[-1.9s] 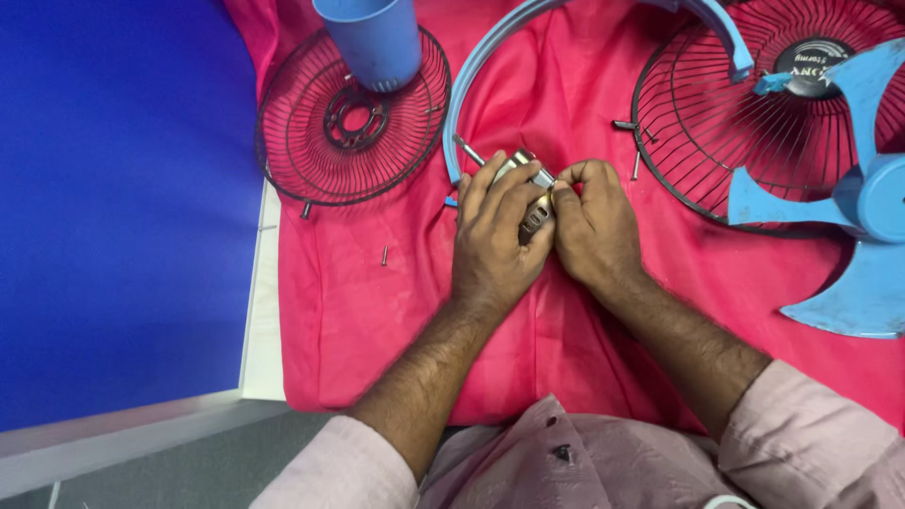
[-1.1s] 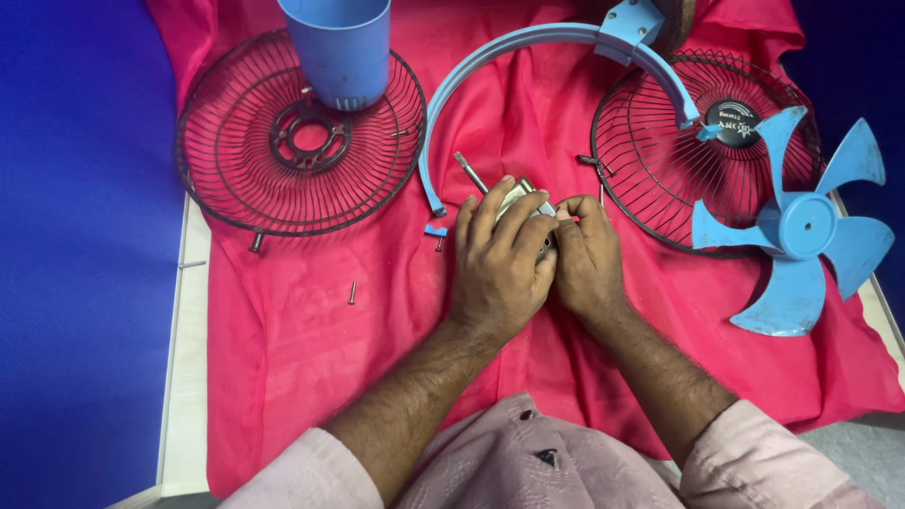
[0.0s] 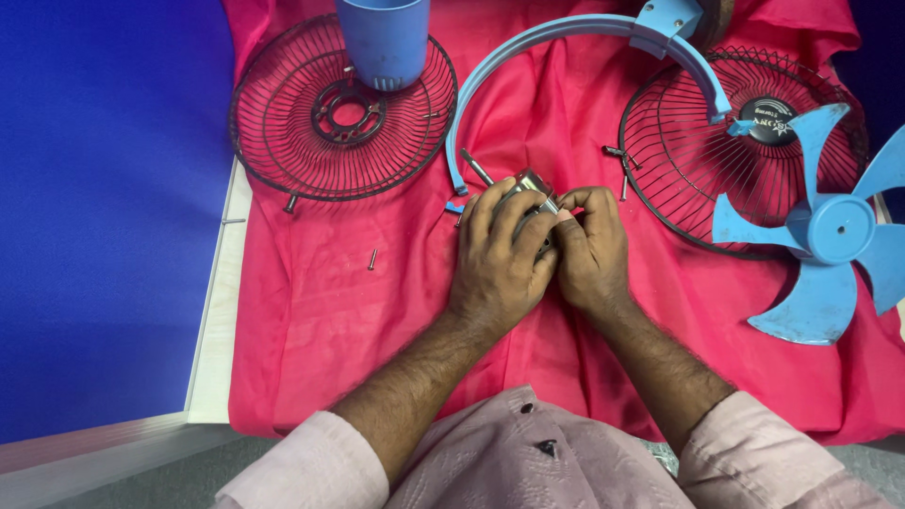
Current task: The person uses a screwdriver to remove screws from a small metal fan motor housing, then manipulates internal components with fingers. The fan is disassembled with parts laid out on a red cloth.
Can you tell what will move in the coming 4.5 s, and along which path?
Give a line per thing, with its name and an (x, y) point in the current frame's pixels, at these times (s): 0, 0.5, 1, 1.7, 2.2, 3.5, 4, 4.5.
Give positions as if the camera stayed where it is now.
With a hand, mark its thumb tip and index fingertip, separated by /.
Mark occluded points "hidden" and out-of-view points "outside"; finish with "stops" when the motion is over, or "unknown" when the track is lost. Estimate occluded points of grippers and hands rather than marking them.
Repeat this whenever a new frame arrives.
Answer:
left hand: (550, 246)/(551, 209) (554, 248)/(554, 216) (554, 250)/(554, 214) (551, 254)/(548, 215) (550, 253)/(547, 216) (548, 256)/(545, 214) (544, 256)/(544, 193) (545, 262)/(535, 199)

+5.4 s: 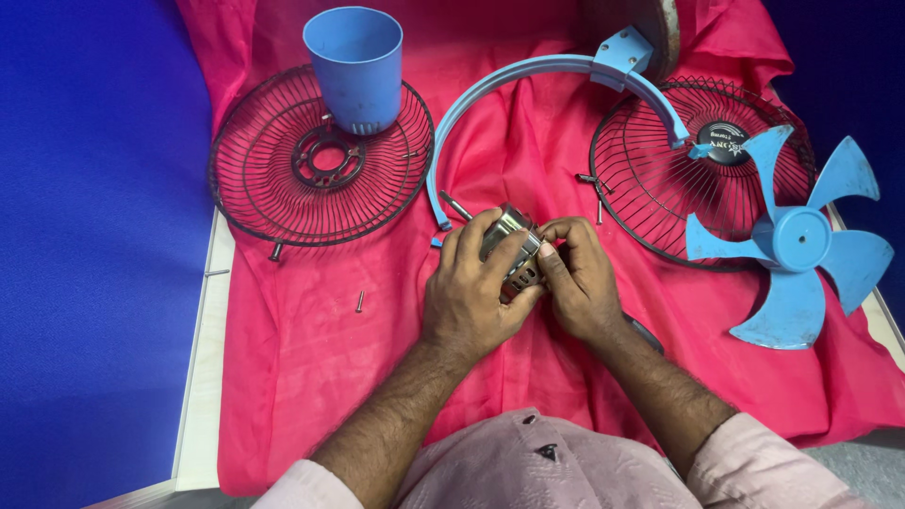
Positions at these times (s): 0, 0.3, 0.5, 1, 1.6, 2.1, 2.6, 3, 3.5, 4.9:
small metal fan motor: (508, 249) (509, 251) (509, 251) (511, 248) (511, 245) (515, 240) (498, 216) (504, 221) stops
black-handled screwdriver: (536, 240) (536, 242) (537, 243) (538, 240) (539, 236) (564, 266) (599, 250) (572, 249) (567, 247) (559, 245)
left hand: (537, 295)/(524, 233) (536, 294)/(524, 232) (536, 295)/(522, 233) (535, 290)/(522, 231) (535, 287)/(519, 231) (542, 281)/(518, 221) (513, 234)/(485, 186) (518, 247)/(497, 191) (517, 249)/(495, 195) (514, 251)/(494, 198)
right hand: (545, 246)/(546, 238) (545, 251)/(549, 240) (544, 250)/(547, 239) (546, 245)/(547, 237) (555, 237)/(546, 236) (552, 278)/(561, 250) (609, 266)/(610, 254) (583, 261)/(583, 251) (576, 262)/(578, 247) (569, 259)/(570, 246)

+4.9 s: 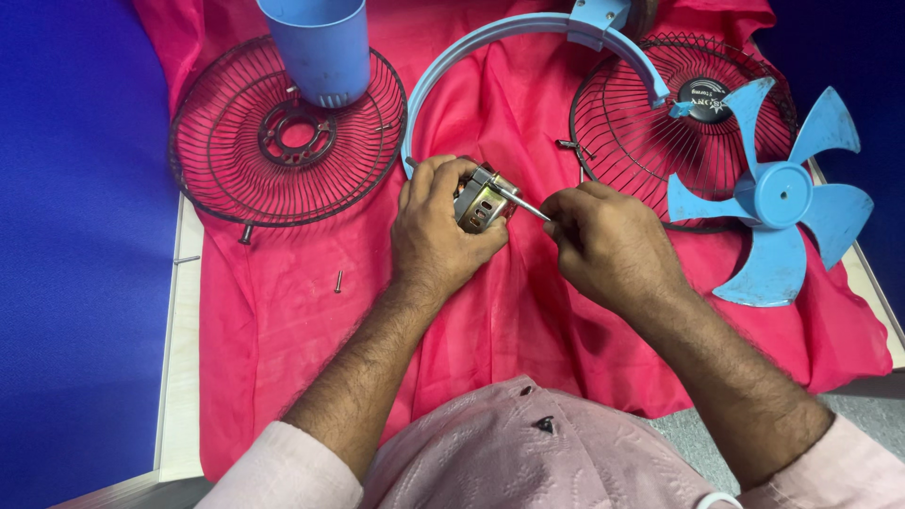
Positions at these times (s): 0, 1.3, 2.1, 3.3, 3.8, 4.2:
small metal fan motor: (481, 199) (480, 201) (480, 209) (484, 216) stops
black-handled screwdriver: (540, 215) (541, 223) (541, 214) (538, 223) (540, 249) (533, 244)
left hand: (494, 223)/(471, 169) (495, 226)/(470, 170) (494, 232)/(473, 176) (499, 238)/(479, 182) (494, 249)/(477, 189) (497, 248)/(480, 186)
right hand: (550, 229)/(551, 215) (547, 241)/(553, 226) (557, 226)/(555, 217) (542, 234)/(546, 228) (545, 233)/(523, 247) (520, 248)/(530, 255)

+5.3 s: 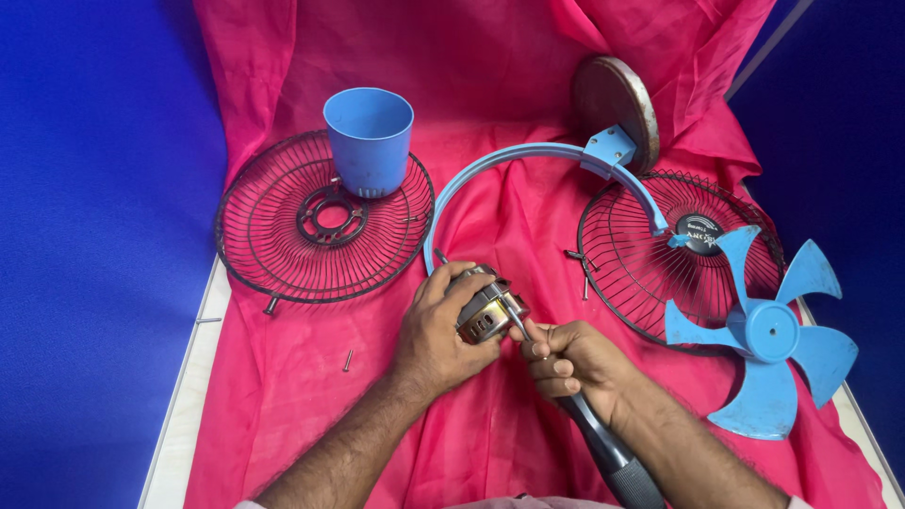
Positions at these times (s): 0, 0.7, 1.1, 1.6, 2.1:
black-handled screwdriver: (534, 348) (515, 337) (526, 354) (528, 368) (532, 377)
left hand: (493, 339)/(489, 278) (498, 337)/(485, 279) (495, 338)/(483, 281) (485, 341)/(477, 282) (515, 332)/(487, 283)
right hand: (532, 324)/(519, 332) (516, 344)/(511, 345) (517, 336)/(518, 354) (515, 333)/(505, 343) (528, 337)/(519, 340)

